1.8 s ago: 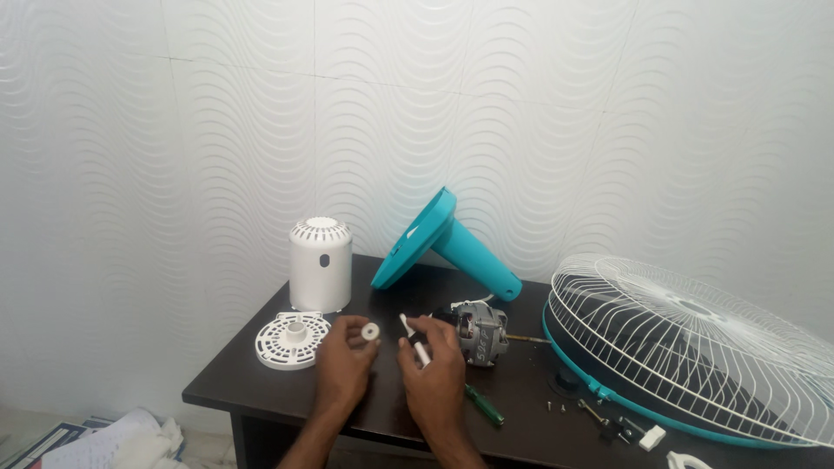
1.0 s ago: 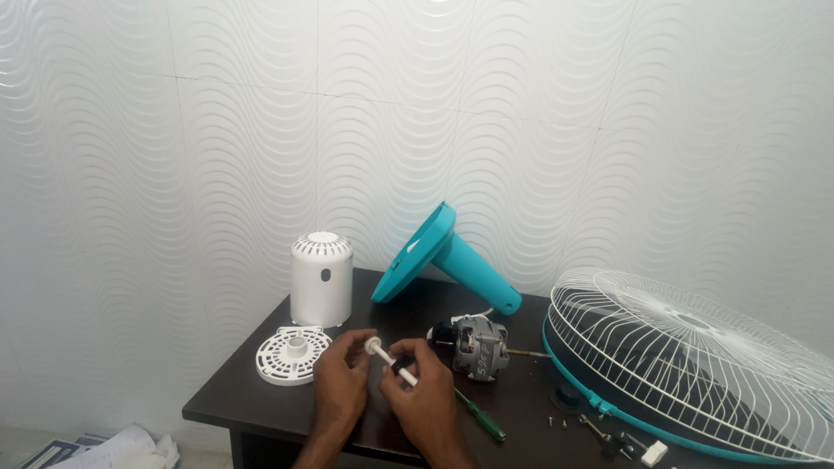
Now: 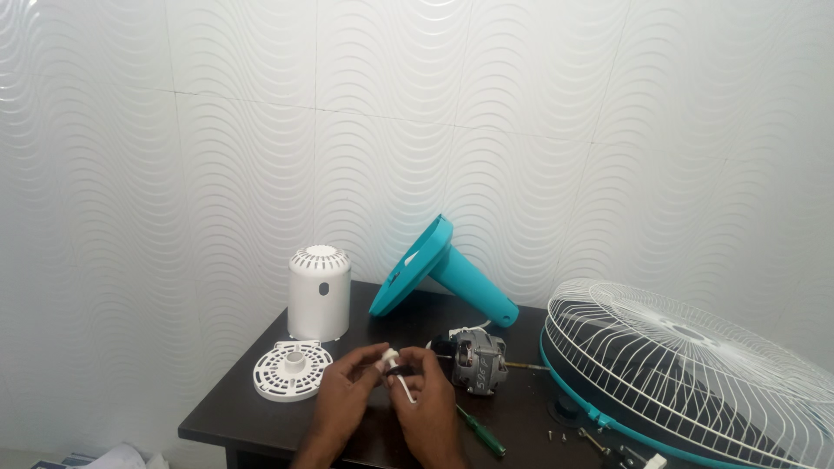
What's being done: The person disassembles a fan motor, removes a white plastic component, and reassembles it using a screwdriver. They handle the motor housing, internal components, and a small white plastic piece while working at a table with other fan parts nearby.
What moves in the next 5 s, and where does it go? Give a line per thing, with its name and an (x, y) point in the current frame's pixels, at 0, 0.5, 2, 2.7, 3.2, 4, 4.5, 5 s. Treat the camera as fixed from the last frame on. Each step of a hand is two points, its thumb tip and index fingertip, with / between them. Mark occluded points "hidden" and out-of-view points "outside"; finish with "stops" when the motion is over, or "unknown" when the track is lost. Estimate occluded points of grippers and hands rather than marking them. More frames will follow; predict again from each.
small white plastic gear: (390, 357) (397, 359) (401, 352) (434, 357) (439, 358) (438, 357) (438, 353) (441, 349)
black gearbox cover with white shaft: (399, 377) (399, 364) (394, 368) (429, 372) (436, 372) (436, 368) (438, 366) (443, 363)
left hand: (382, 364)/(386, 345) (389, 370)/(391, 349) (372, 355)/(384, 343) (417, 354)/(419, 334) (425, 356)/(425, 335) stops
right hand: (391, 377)/(399, 357) (397, 373)/(409, 341) (376, 403)/(407, 346) (413, 399)/(437, 355) (421, 393)/(441, 356) (427, 385)/(449, 351) (431, 378)/(451, 348) (440, 378)/(454, 363)

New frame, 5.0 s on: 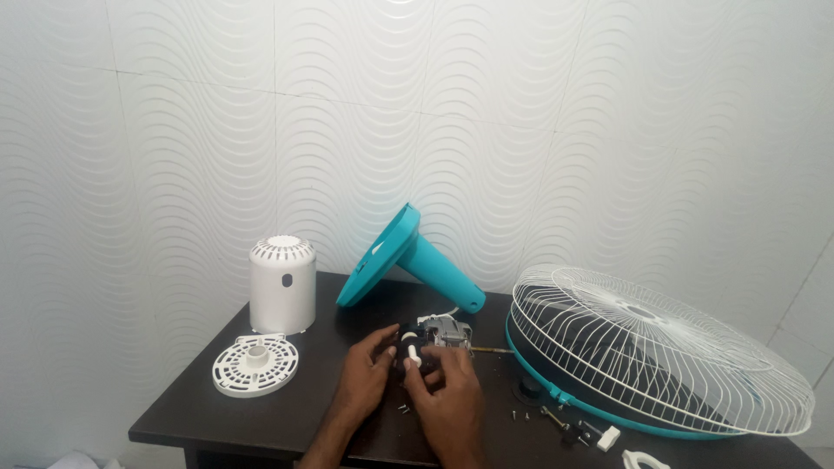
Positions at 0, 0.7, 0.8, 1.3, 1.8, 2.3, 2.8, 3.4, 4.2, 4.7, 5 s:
left hand: (392, 347)/(396, 325) (399, 357)/(394, 329) (402, 358)/(395, 329) (403, 355)/(396, 323) (402, 365)/(404, 321) (401, 362)/(403, 323) (403, 363)/(405, 321) (405, 364)/(405, 322) (401, 359)/(404, 323) (404, 356)/(400, 320) (404, 352)/(404, 322)
right hand: (409, 365)/(423, 349) (408, 370)/(418, 348) (409, 370)/(419, 350) (409, 371)/(417, 355) (406, 366)/(417, 358) (407, 373)/(422, 343) (407, 384)/(423, 342) stops

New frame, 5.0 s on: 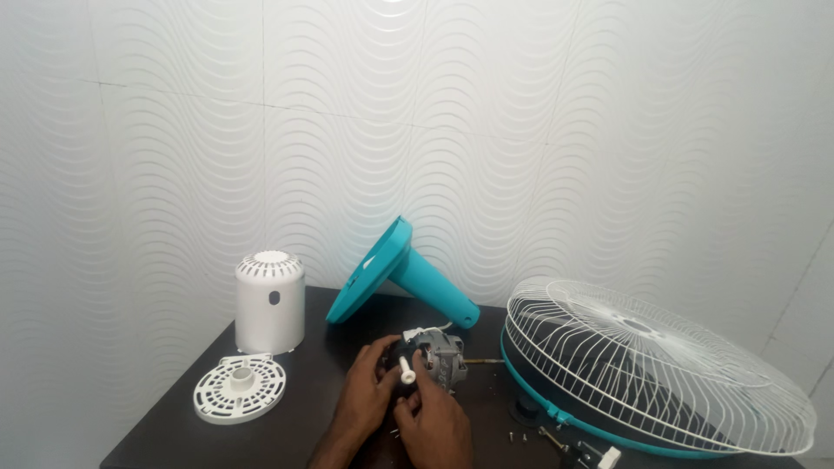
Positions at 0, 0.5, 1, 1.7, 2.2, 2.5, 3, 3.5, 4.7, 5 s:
right hand: (400, 405)/(419, 353) (401, 404)/(421, 356) (403, 408)/(420, 353) (403, 408)/(417, 358) (399, 410)/(423, 350) (401, 414)/(418, 349) (406, 405)/(424, 357) (406, 400)/(411, 361) (419, 392)/(422, 357) (412, 399)/(414, 383)

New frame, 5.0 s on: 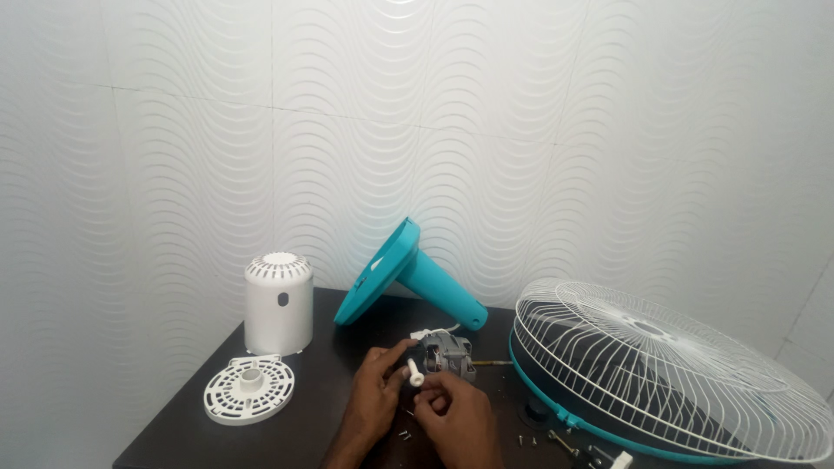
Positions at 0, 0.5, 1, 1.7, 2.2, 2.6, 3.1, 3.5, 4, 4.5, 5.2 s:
grey metal fan motor: (448, 357) (448, 361) (449, 363) (448, 361) (445, 355) (442, 350) (438, 347) (437, 344) (435, 345) (434, 357) (443, 353)
small metal screw: (403, 433) hidden hidden (398, 423) (429, 373) (424, 361) (428, 357) (425, 353) (422, 351) (426, 354) hidden
right hand: (420, 403)/(422, 386) (401, 440)/(404, 435) (402, 441)/(408, 439) (401, 432)/(405, 420) (429, 374)/(438, 372) (424, 361)/(436, 368) (428, 359)/(448, 368) (427, 356)/(447, 369) (422, 350)/(439, 355) (437, 343)/(441, 342) (439, 378)/(449, 374)

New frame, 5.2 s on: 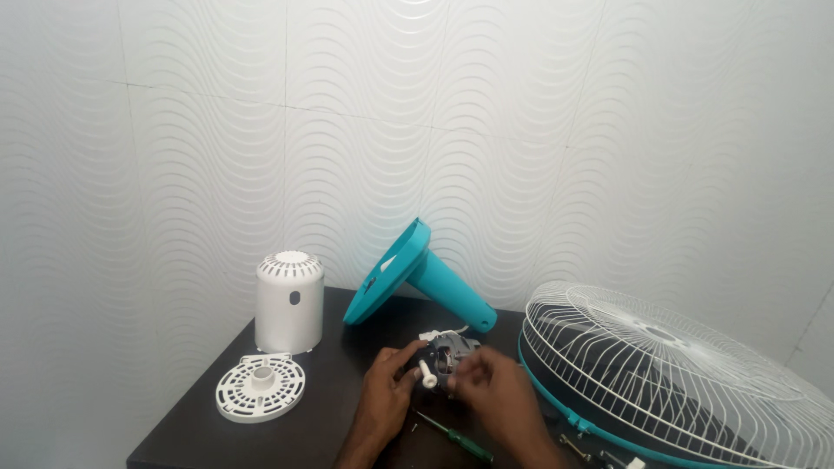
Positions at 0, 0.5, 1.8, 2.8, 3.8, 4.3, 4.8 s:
green screwdriver: (459, 439) (458, 435) (482, 419) (467, 413) (466, 414) (470, 411) (471, 407)
left hand: (418, 375)/(425, 343) (417, 374)/(424, 344) (417, 377)/(421, 339) (416, 378)/(420, 342) (422, 380)/(406, 342) (436, 387)/(411, 347) (437, 387)/(411, 349)
right hand: (450, 382)/(460, 378) (451, 438)/(461, 434) (454, 397)/(457, 393) (445, 398)/(452, 386) (445, 403)/(454, 379) (447, 405)/(456, 388) (457, 392)/(462, 388)

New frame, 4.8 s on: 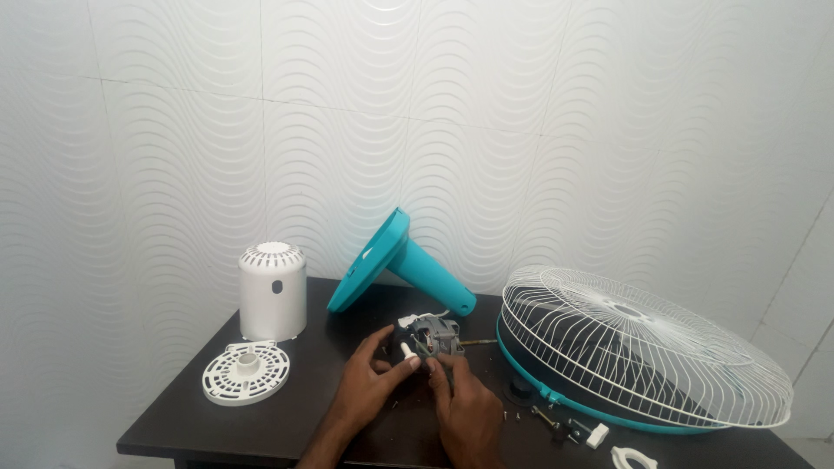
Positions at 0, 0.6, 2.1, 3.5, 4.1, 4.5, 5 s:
green screwdriver: (435, 367) (434, 369) (428, 355) (420, 346) (419, 346) (421, 344) (427, 350)
right hand: (433, 365)/(439, 361) (429, 366)/(437, 378) (416, 353)/(428, 357) (415, 352)/(426, 357) (419, 346)/(423, 363) (420, 346)/(429, 352) (422, 358)/(435, 355)

